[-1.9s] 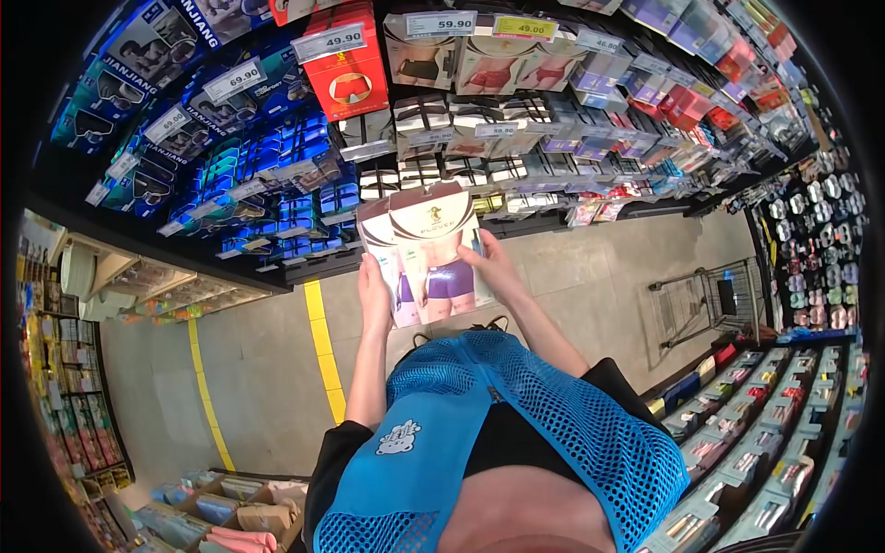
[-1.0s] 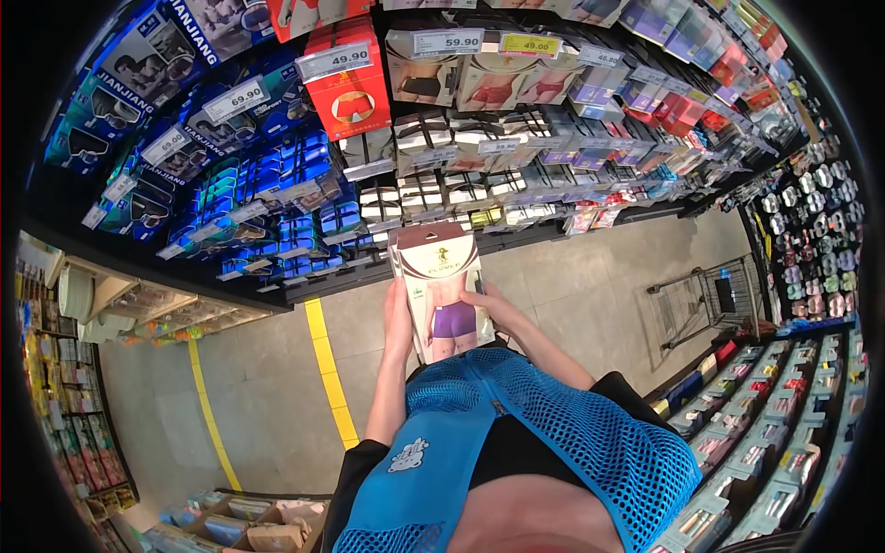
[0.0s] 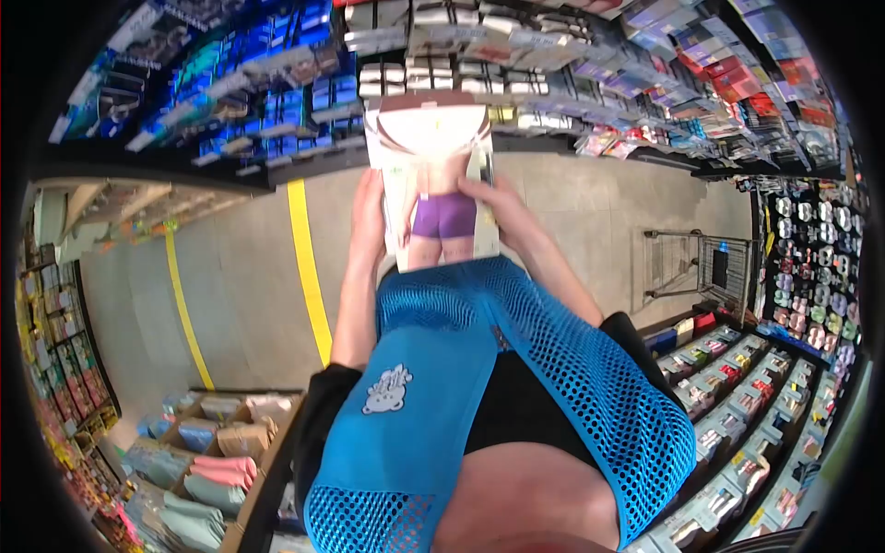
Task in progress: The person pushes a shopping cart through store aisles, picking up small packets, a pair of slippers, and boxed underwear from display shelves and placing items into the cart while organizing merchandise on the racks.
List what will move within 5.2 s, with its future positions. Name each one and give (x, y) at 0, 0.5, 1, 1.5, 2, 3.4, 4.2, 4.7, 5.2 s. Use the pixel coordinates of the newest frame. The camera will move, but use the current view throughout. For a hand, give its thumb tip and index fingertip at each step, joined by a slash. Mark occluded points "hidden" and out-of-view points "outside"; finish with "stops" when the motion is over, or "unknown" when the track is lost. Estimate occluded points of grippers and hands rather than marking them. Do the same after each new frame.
white underwear box with purple briefs picture: (376, 159) (494, 86) (556, 38) (550, 47) (518, 86) hidden hidden hidden hidden
white underwear box with purple briefs picture: (436, 182) (525, 143) (569, 100) (571, 102) (545, 143) (479, 133) (524, 237) (578, 276) (612, 264)
left hand: (376, 172)/(394, 165) (445, 49)/(419, 26) outside outside outside (451, 163)/(437, 133) (408, 350)/(404, 346) (420, 419)/(416, 415) (372, 407)/(372, 400)
right hand: (462, 189)/(458, 173) (545, 151)/(538, 132) (592, 110)/(572, 89) (592, 114)/(572, 92) (565, 163)/(553, 135) (512, 133)/(497, 129) (538, 248)/(529, 229) (589, 285)/(577, 275) (617, 281)/(609, 266)

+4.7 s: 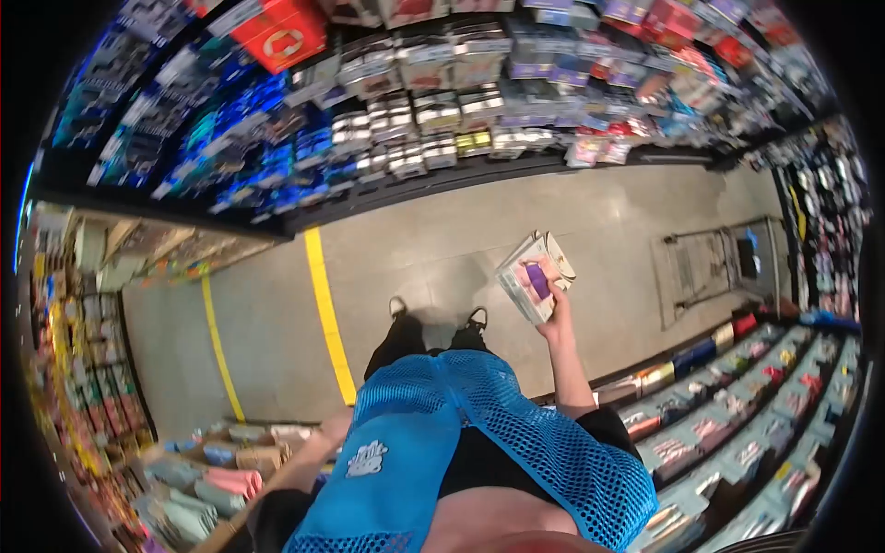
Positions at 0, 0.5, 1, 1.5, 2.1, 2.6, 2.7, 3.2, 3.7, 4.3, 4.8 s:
white underwear box with purple briefs picture: hidden hidden (300, 223) (210, 258) (274, 138) (303, 91) (307, 86) (291, 64) (293, 57) (284, 59) (284, 59)
white underwear box with purple briefs picture: (536, 276) (544, 247) (432, 233) (336, 249) (353, 173) (353, 144) (356, 141) (336, 129) (329, 118) (332, 131) (332, 130)
left hand: (367, 424)/(369, 421) (323, 406)/(328, 403) (291, 402)/(298, 398) (291, 406)/(297, 402) (290, 359)/(291, 359) (287, 115)/(282, 119) (293, 103)/(296, 107) stops
right hand: (550, 283)/(538, 276) (552, 263)/(544, 250) (442, 253)/(440, 232) (335, 270)/(338, 254) (354, 185)/(363, 171) (360, 156)/(370, 131) (363, 153)/(372, 129) (345, 134)/(351, 114) (335, 120)/(346, 107) (349, 123)/(354, 92) (337, 123)/(341, 117)

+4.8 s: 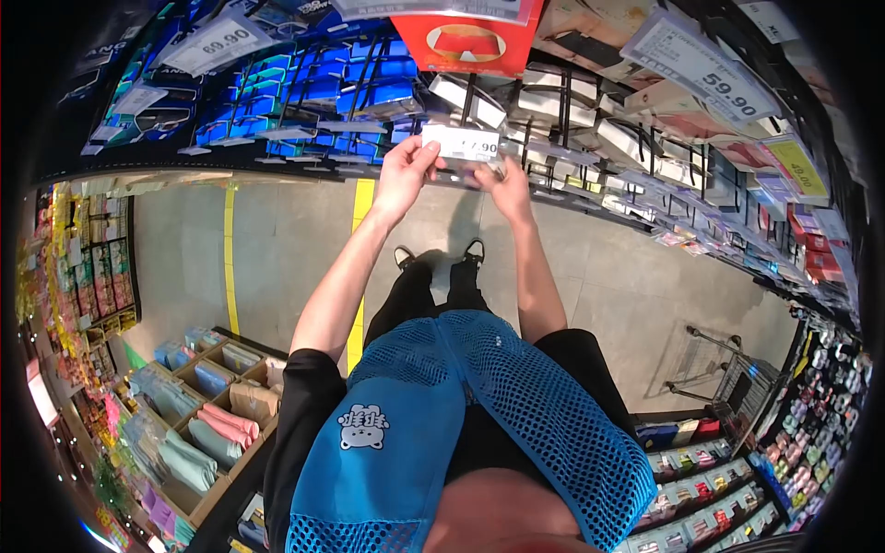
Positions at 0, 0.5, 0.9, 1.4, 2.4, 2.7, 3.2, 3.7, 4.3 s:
white underwear box with purple briefs picture: (465, 163) (466, 158) (466, 149) (471, 107) (471, 107) (471, 107) (471, 107) hidden hidden
left hand: (436, 142)/(440, 148) (435, 147)/(440, 154) (434, 145)/(440, 147) (422, 164)/(421, 151) (354, 272)/(356, 272) (404, 210)/(408, 213) (531, 302)/(530, 302) (638, 317)/(633, 314) (743, 401)/(741, 402)
right hand: (480, 168)/(485, 155) (476, 180)/(477, 170) (479, 160)/(481, 144) (478, 123)/(521, 116) (494, 381)/(502, 382) (502, 431)/(498, 431) (494, 435)/(488, 433) (571, 446)/(564, 445) (629, 436)/(624, 435)

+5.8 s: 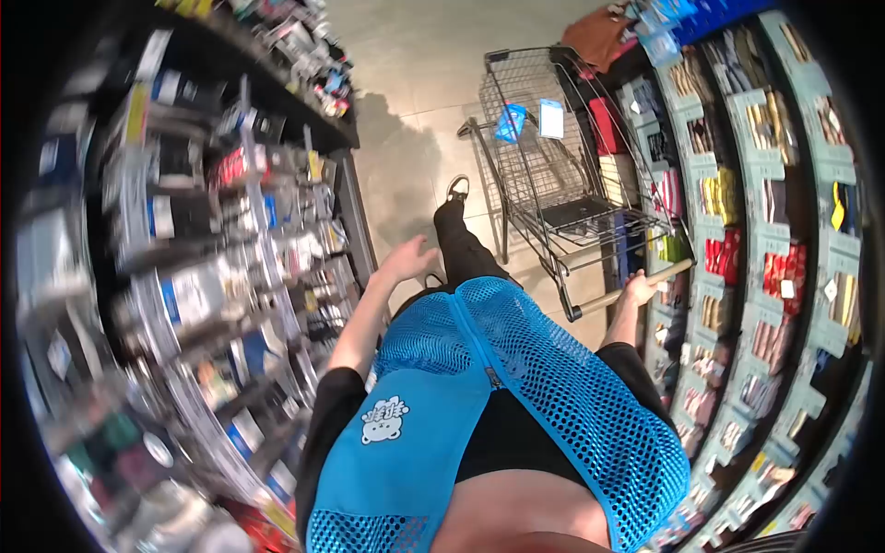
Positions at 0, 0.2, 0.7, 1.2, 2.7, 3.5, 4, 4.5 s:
metal shopping cart: (567, 173) (563, 171) (577, 159) (583, 135) stops
bright blue wipes packet: (510, 123) (510, 123) (510, 123) (510, 123) (565, 110) (589, 43) outside outside
pale blue wipes packet: (550, 119) (550, 119) (550, 119) (550, 119) (567, 98) (580, 32) outside outside
left hand: (438, 253)/(426, 239) (414, 206)/(404, 198) (366, 115)/(364, 124) (435, 28)/(429, 33) (376, 40)/(371, 47) outside outside outside
right hand: (640, 270)/(656, 273) (645, 270)/(662, 276) (637, 253)/(662, 268) (538, 131)/(557, 140) (563, 105)/(580, 119) (588, 34)/(585, 45) outside outside/(625, 1)

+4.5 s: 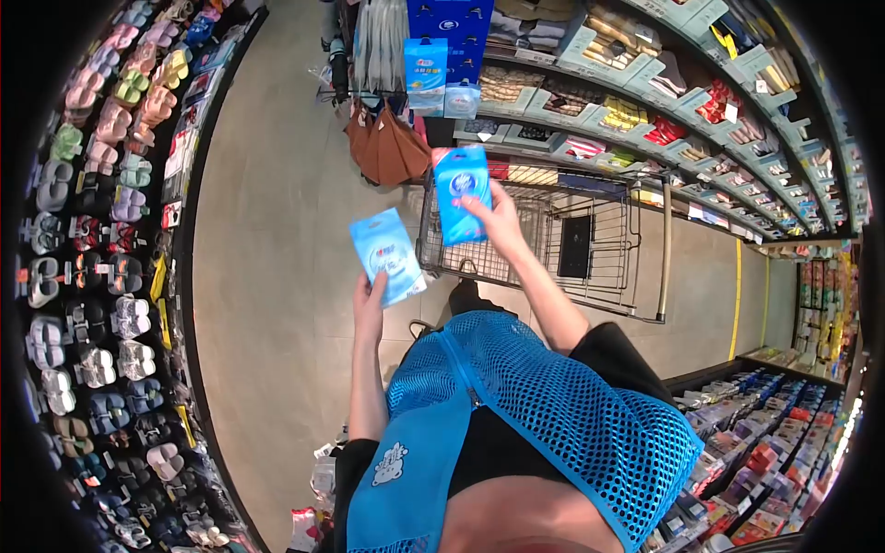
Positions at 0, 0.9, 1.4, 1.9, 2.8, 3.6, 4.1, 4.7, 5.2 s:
bright blue wipes packet: (463, 194) (463, 96) (503, 105) (467, 289) (487, 149) (467, 115) (502, 237) (471, 67) (464, 62)
pale blue wipes packet: (387, 256) (377, 293) (374, 268) (424, 257) (479, 106) (463, 80) (459, 100) stops
left hand: (383, 275)/(382, 265) (380, 304)/(378, 296) (368, 288)/(368, 278) (420, 283)/(422, 270) (378, 271)/(371, 268) (393, 358)/(398, 360) (393, 363)/(397, 365) (375, 353)/(377, 355) (394, 388)/(398, 391)
right hand: (462, 200)/(466, 185) (468, 86)/(473, 84) (500, 95)/(500, 91) (457, 273)/(449, 261) (497, 117)/(494, 126) (475, 87)/(484, 85) (511, 216)/(496, 222) (476, 68)/(481, 62) (474, 55)/(480, 56)

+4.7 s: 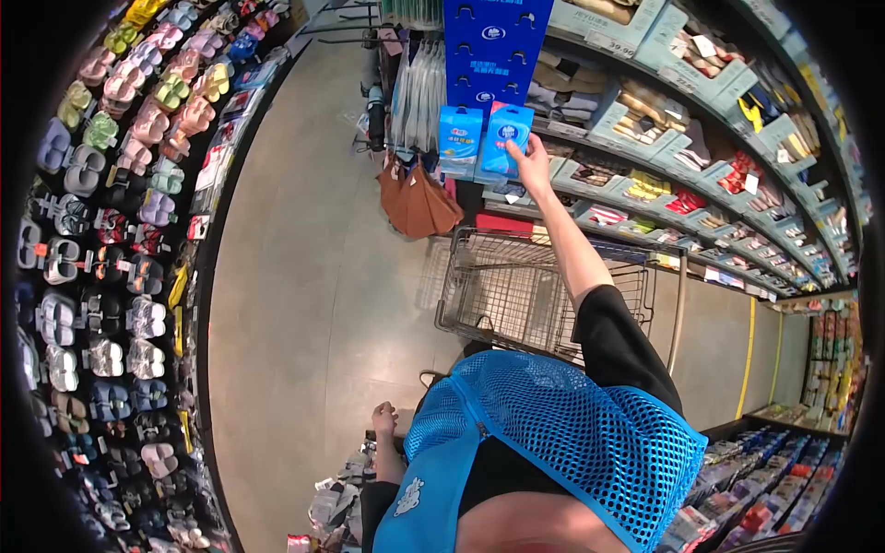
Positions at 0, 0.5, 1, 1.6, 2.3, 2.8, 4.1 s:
metal shopping cart: (553, 297) (553, 297) (553, 297) (559, 304) (556, 298) (545, 313) (407, 319)
left hand: (387, 401)/(388, 403) (402, 436)/(405, 439) (395, 417)/(398, 417) (395, 416)/(396, 422) (441, 467)/(436, 467) (442, 447)/(436, 443) (475, 425)/(462, 416)
right hand: (509, 142)/(515, 134) (509, 128)/(514, 127) (517, 189)/(537, 179) (641, 391)/(662, 390) (664, 338)/(664, 353) (642, 368)/(644, 377) (510, 360)/(519, 366)

